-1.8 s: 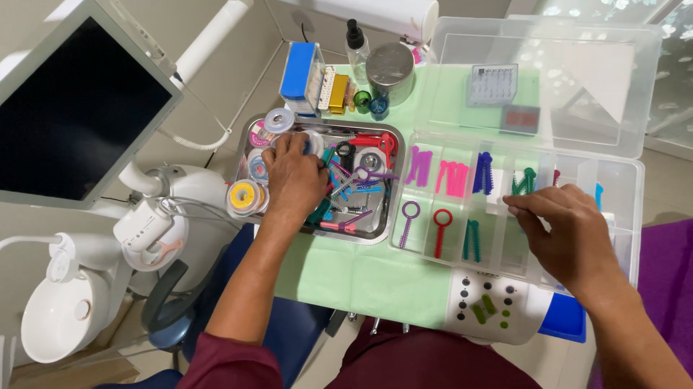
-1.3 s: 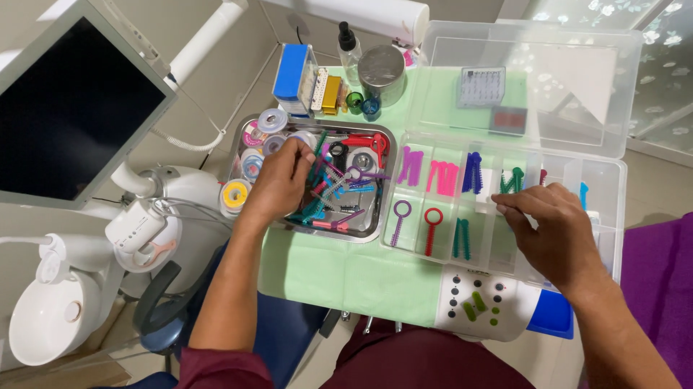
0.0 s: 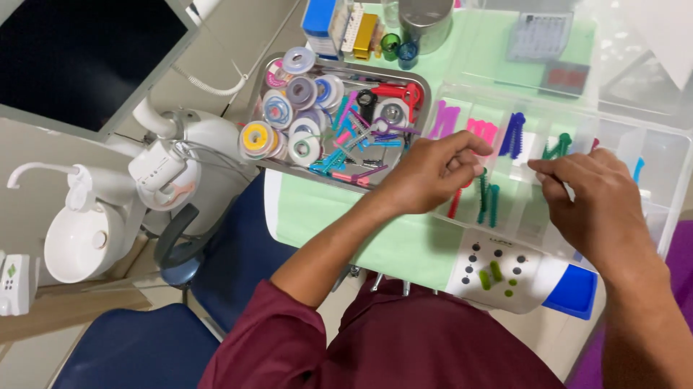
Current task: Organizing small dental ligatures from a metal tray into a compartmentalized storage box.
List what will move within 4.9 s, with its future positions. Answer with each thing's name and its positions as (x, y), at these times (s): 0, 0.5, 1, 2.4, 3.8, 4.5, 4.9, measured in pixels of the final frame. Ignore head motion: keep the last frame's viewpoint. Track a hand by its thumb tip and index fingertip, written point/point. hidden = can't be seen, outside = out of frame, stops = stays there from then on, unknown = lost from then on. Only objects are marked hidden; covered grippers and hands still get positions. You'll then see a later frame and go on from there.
dark green ligature stick: (483, 196) (476, 195) (375, 130) (401, 156) stops
teal ligature stick: (328, 161) (328, 161) hidden (333, 169) (503, 217) stops
left hand: (478, 171)/(485, 154) (465, 174)/(470, 160) (366, 112)/(370, 99) (338, 131)/(334, 128) (367, 137)/(365, 125) (325, 155)/(321, 148) (341, 175)/(335, 166)
right hand: (547, 178)/(536, 172) (544, 186)/(537, 177) (546, 185)/(542, 178) (527, 189)/(530, 180) (524, 190)/(523, 193) (561, 186)/(574, 185) (557, 185)/(572, 183)

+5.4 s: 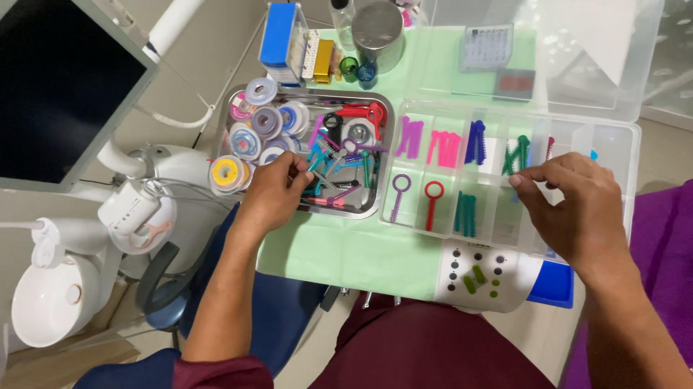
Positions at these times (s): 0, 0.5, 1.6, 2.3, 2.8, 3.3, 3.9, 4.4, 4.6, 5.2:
pair of teal ligature sticks: (315, 159) (355, 151) (318, 176) (314, 166) (365, 166) (393, 172) (430, 175) (455, 160) (463, 165) (487, 212)
left hand: (311, 176)/(301, 174) (342, 163)/(344, 143) (318, 191)/(312, 162) (314, 179)/(299, 148) (356, 178)/(351, 156) (376, 164)/(372, 132) (420, 161)/(422, 131) (429, 162)/(433, 154) (437, 177)/(440, 170) (414, 179)/(415, 162)
right hand: (514, 178)/(528, 180) (519, 183)/(527, 184) (486, 206)/(495, 210) (400, 199)/(399, 184) (386, 169)/(382, 152) (419, 165)/(409, 154) (451, 167)/(446, 158) (479, 159)/(476, 155) (485, 159)/(486, 156) (498, 194)/(493, 190)

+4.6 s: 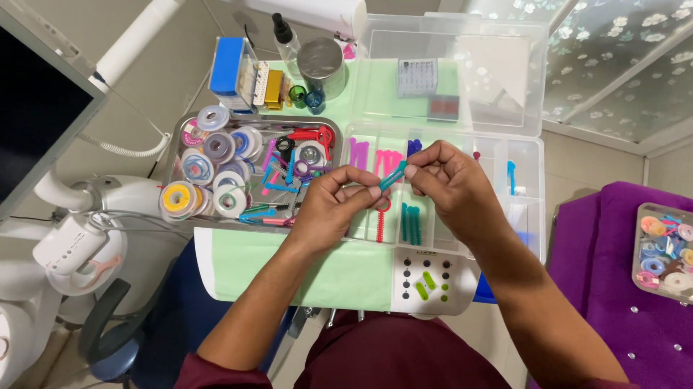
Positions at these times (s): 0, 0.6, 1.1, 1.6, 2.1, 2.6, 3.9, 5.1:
pair of teal ligature sticks: (392, 177) (419, 219) (421, 226) stops
left hand: (372, 189)/(375, 183) (351, 192)/(352, 177) (276, 173)/(274, 161) (248, 215)/(247, 207) (258, 216)/(255, 212) (234, 197)/(227, 179) (274, 181)/(262, 170) (262, 177)/(257, 167)
right hand: (410, 171)/(411, 169) (427, 202)/(423, 199) (416, 202)/(412, 194) (402, 200)/(403, 194) (400, 201)/(398, 195) (401, 202)/(400, 194) (405, 207)/(406, 198) (524, 159)/(528, 159)

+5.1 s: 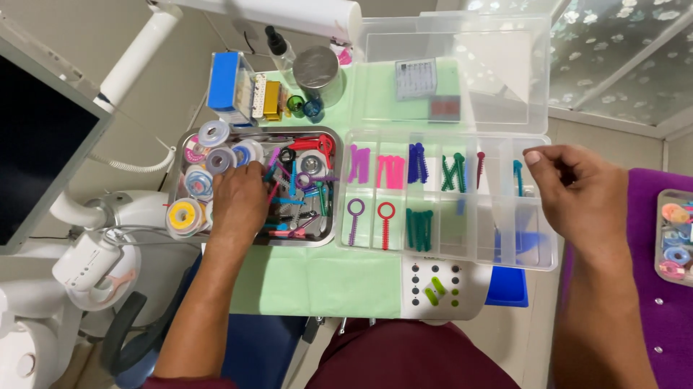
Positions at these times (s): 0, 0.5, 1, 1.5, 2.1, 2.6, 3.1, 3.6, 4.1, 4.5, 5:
light blue ligature stick: (286, 201) (293, 198) (411, 198) (464, 219) (463, 238) stops
light blue ligature stick: hidden hidden (294, 200) (294, 200) (294, 200) (297, 205) (299, 193) (331, 200) (460, 197) (458, 231) (465, 232)
left hand: (266, 185)/(260, 176) (289, 177)/(276, 160) (378, 218)/(369, 191) (262, 187)/(256, 180) (285, 201)/(285, 192) (287, 205)/(289, 193) (282, 197)/(282, 189) (312, 197)/(306, 183) (432, 192)/(429, 156) (324, 164)/(318, 149) (311, 193)/(307, 178)
right hand: (533, 155)/(536, 154) (499, 165)/(501, 161) (427, 196)/(432, 188) (476, 210)/(476, 204) (460, 206)/(466, 197) (457, 198)/(461, 192) (445, 203)/(443, 200) (437, 206)/(435, 200) (459, 201)/(454, 181) (454, 217)/(455, 215) (460, 205)/(462, 197)

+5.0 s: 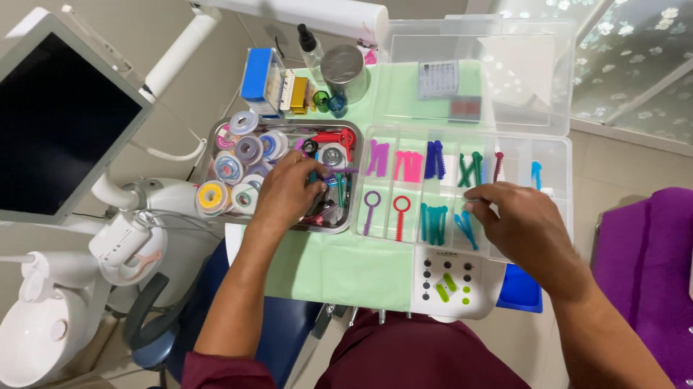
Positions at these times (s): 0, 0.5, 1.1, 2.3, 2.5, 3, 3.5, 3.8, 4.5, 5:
pair of light blue ligature sticks: hidden hidden hidden (319, 172) (318, 166) (327, 169) (376, 191) (404, 195) (434, 193) (436, 195)
left hand: (324, 186)/(321, 172) (331, 190)/(333, 177) (336, 195)/(333, 186) (313, 173)/(315, 163) (320, 187)/(313, 163) (321, 179)/(314, 173) (376, 204)/(364, 199) (409, 205)/(398, 198) (433, 202)/(433, 193) (430, 204)/(432, 197)
right hand: (467, 203)/(470, 196) (467, 202)/(474, 196) (460, 202)/(466, 197) (465, 206)/(468, 200) (465, 209)/(468, 200) (463, 211)/(465, 205) (414, 203)/(413, 177) (426, 200)/(418, 182) (451, 199)/(446, 178) (463, 200)/(452, 180)

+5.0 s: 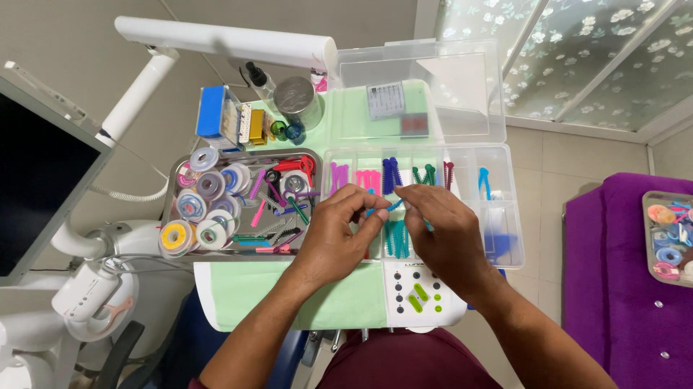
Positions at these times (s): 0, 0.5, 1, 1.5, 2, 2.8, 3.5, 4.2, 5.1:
pair of light blue ligature sticks: (388, 205) (386, 211) (423, 200) (434, 211) (430, 197) (427, 198) (430, 206) (417, 237) (414, 222)
left hand: (384, 214)/(386, 207) (386, 218)/(386, 209) (410, 210)/(412, 198) (424, 217)/(433, 200) (406, 199)/(409, 182) (412, 214)/(410, 210) (399, 219)/(396, 205) (366, 217)/(363, 204) (376, 268)/(366, 243)
right hand: (413, 206)/(400, 189) (413, 212)/(405, 202) (477, 195)/(472, 186) (458, 208)/(444, 208) (451, 217)/(440, 190) (426, 219)/(435, 185) (441, 201)/(441, 200) (419, 224)/(417, 221) (418, 234)/(431, 244)

